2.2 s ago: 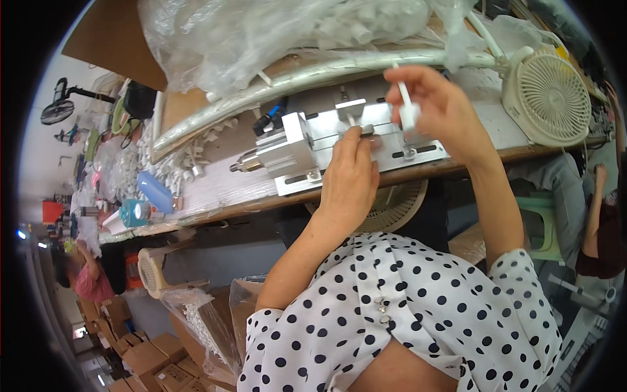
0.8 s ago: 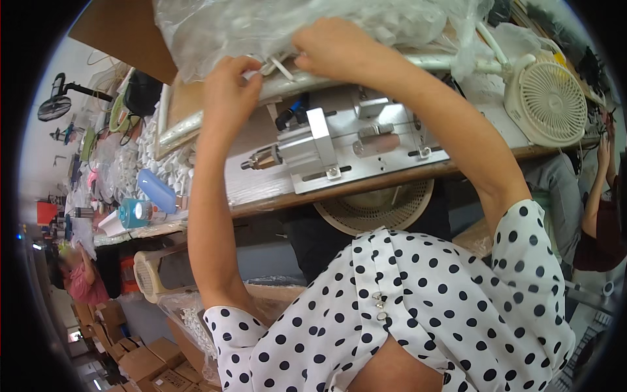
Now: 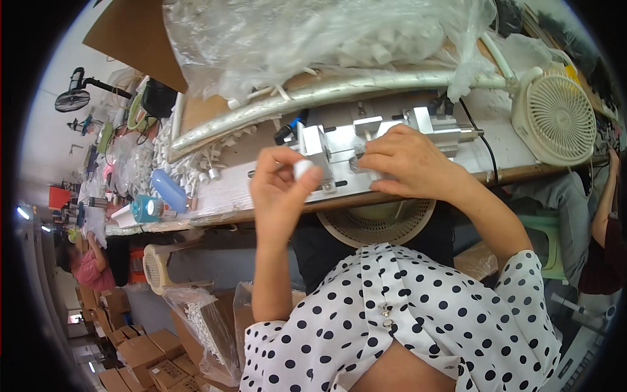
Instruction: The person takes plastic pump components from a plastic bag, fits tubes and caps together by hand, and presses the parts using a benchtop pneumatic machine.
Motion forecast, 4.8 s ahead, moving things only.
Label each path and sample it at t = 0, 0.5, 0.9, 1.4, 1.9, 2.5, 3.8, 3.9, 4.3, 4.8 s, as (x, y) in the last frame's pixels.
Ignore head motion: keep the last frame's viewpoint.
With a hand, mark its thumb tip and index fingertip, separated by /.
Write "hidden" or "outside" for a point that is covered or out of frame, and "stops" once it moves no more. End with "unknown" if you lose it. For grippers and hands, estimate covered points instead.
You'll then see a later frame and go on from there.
white pump cap with tube: (370, 141) (385, 220) hidden hidden hidden hidden hidden hidden hidden hidden
white pump cap with tube: (304, 169) (366, 190) (367, 141) (380, 172) hidden hidden hidden hidden hidden hidden
white pump cap with tube: hidden hidden (332, 70) (395, 151) (368, 140) hidden hidden hidden hidden hidden
white pump cap with tube: hidden hidden (282, 86) (282, 86) (251, 99) (356, 175) hidden hidden hidden hidden
white pump cap with tube: hidden hidden hidden hidden hidden hidden (369, 141) (368, 142) (387, 226) hidden
white pump cap with tube: hidden hidden hidden hidden hidden hidden (301, 72) (293, 77) (293, 73) (241, 66)
left hand: (319, 170)/(300, 158) (383, 203)/(369, 192) (390, 173)/(380, 161) (275, 91)/(277, 84) (245, 103)/(244, 95) (369, 195)/(360, 172) (283, 82)/(283, 72) (275, 75)/(276, 65) (271, 82)/(274, 70) (246, 68)/(249, 52)
right hand: (374, 178)/(371, 164) (260, 83)/(257, 72) (347, 75)/(328, 60) (404, 180)/(400, 162) (377, 175)/(376, 162) (257, 86)/(258, 78) (382, 177)/(375, 170) (380, 177)/(371, 165) (384, 166)/(377, 159) (329, 54)/(327, 51)

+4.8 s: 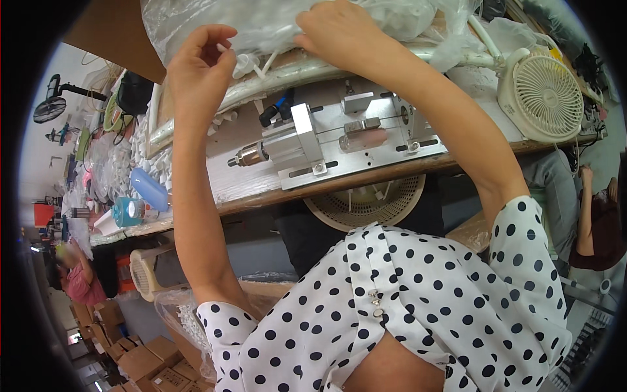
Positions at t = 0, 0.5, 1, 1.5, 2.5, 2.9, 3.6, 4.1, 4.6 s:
large clear plastic bag of pump parts: (274, 22) (274, 22) (274, 22) (274, 22) (274, 22) (274, 22) (296, 16) (286, 6) (282, 27)
white pump cap with tube: (222, 48) (221, 47) (325, 137) (355, 117) (362, 131) hidden hidden hidden hidden
white pump cap with tube: hidden hidden hidden (303, 49) (371, 105) (388, 105) (358, 118) hidden hidden
white pump cap with tube: hidden hidden hidden hidden hidden hidden hidden (231, 67) (312, 96)
left hand: (227, 49)/(231, 33) (232, 51)/(224, 32) (325, 156)/(320, 145) (376, 153)/(371, 132) (379, 167)/(376, 146) (321, 122)/(322, 106) (184, 33)/(181, 28) (178, 26)/(169, 25) (228, 71)/(218, 56)
right hand: (314, 34)/(312, 31) (309, 44)/(309, 40) (244, 69)/(243, 63) (345, 53)/(326, 39) (386, 100)/(387, 100) (401, 126)/(395, 105) (375, 153)/(379, 146) (253, 60)/(245, 58) (329, 121)/(319, 102)

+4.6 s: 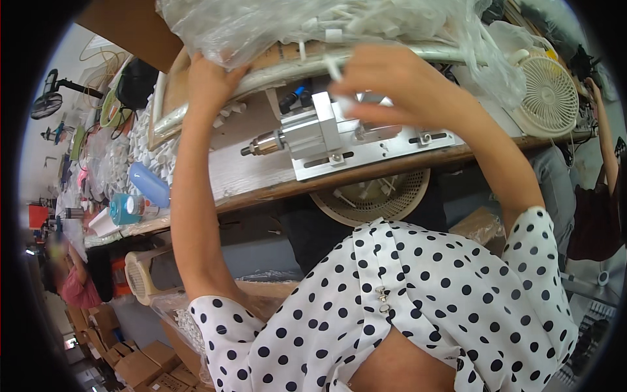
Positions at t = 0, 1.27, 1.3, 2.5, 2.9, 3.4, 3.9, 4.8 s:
white pump cap with tube: hidden hidden hidden (286, 44) (350, 55) (386, 134) (376, 113) (379, 132)
white pump cap with tube: hidden hidden hidden hidden (232, 67) (281, 96) (351, 146) (352, 153)
left hand: (244, 60)/(235, 45) (393, 146)/(390, 129) (393, 146)/(390, 129) (216, 81)/(220, 66) (245, 66)/(233, 65) (228, 69)/(214, 62) (341, 149)/(336, 143) (351, 151)/(339, 130)
right hand: (356, 112)/(347, 93) (425, 157)/(426, 148) (425, 159)/(426, 150) (300, 52)/(298, 49) (343, 36)/(327, 19) (388, 159)/(384, 131) (383, 151)/(383, 136) (382, 162)/(385, 139)

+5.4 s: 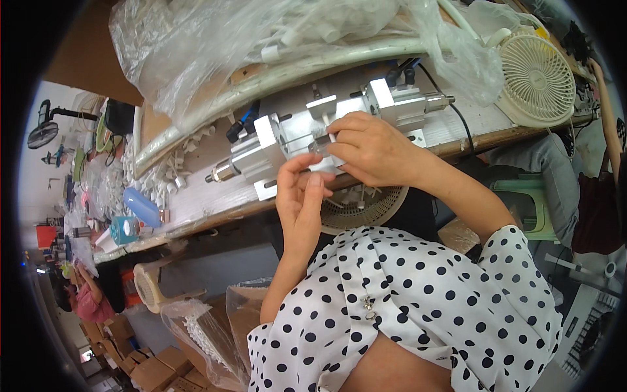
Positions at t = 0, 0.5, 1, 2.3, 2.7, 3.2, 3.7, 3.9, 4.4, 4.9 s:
large clear plastic bag of pump parts: (245, 41) (245, 41) outside outside outside outside outside outside (249, 1) (255, 1)
white pump cap with tube: (326, 157) (346, 163) hidden hidden hidden hidden hidden hidden hidden hidden
left hand: (315, 175)/(310, 154) (300, 96)/(307, 77) outside (343, 32)/outside outside outside outside outside (202, 31)/(190, 10) (167, 16)/outside
right hand: (345, 162)/(338, 152) (355, 102)/(346, 82) outside outside outside outside outside (259, 27)/(229, 20) outside unknown

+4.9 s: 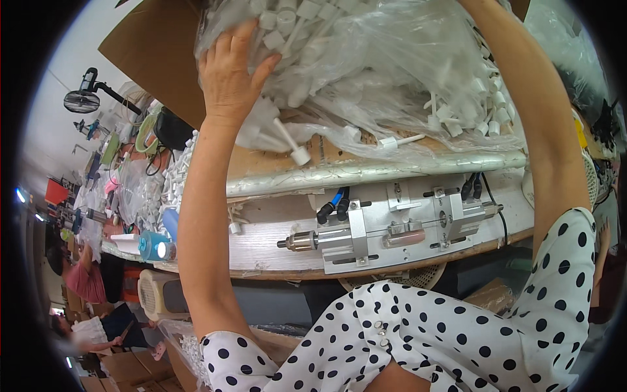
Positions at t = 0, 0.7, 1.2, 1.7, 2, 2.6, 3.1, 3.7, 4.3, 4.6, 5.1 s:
large clear plastic bag of pump parts: (353, 73) (351, 66) (354, 59) (363, 54) (353, 62) (340, 82) (338, 77) (332, 78) (346, 68) (346, 66) (372, 65)
white pump cap with tube: (294, 145) (294, 145) (294, 145) (294, 145) (294, 145) (294, 145) (294, 145) (226, 209) hidden hidden hidden
left hand: (269, 58)/(256, 25) (245, 16)/(242, 17) (274, 89)/(266, 81) (239, 58)/(240, 56) outside (229, 28)/(222, 28) (258, 113)/(249, 94) (224, 224)/(226, 214) (256, 155)/(259, 149) (337, 81)/(334, 46) (336, 79)/(325, 46)
right hand: outside outside outside outside outside (366, 39)/(363, 29) (364, 40)/(338, 37) (381, 20)/(331, 9) (361, 12)/(339, 4) (382, 13)/(347, 11) (553, 36)/(549, 36)

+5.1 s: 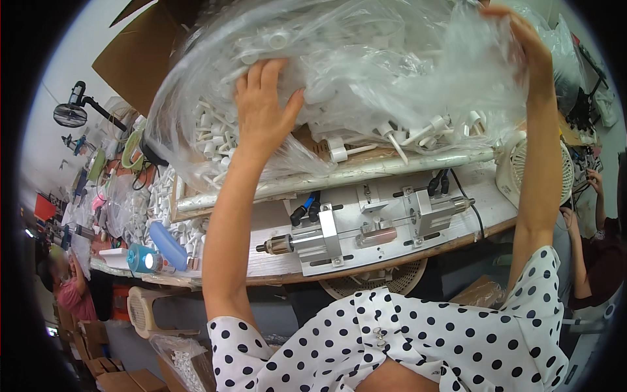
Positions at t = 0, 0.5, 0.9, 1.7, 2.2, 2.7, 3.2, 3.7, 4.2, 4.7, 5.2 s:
large clear plastic bag of pump parts: (328, 78) (331, 90) (316, 74) (312, 74) (305, 79) (300, 73) (304, 94) (305, 92) (275, 99) (293, 110) (293, 110)
white pump cap with tube: hidden hidden hidden hidden hidden (393, 198) (393, 198) (393, 198) (393, 198) (393, 198) (379, 182)
left hand: (299, 94)/(288, 65) (289, 56)/(296, 39) (177, 5)/(183, 4) (219, 27)/(216, 21) (319, 68)/(293, 30) (204, 86)/(222, 47) (237, 120)/(233, 77) (274, 108)/(267, 70) (254, 143)/(264, 105) (327, 148)/(342, 133) (363, 141)/(385, 132)
right hand: (503, 27)/(499, 27) (440, 103)/(448, 87) (370, 101)/(338, 90) outside (322, 15)/(328, 0) (328, 15)/outside (366, 30)/(357, 8) (368, 109)/(343, 84) (372, 110)/(348, 80) (389, 188)/(393, 186) (398, 203)/(390, 198)

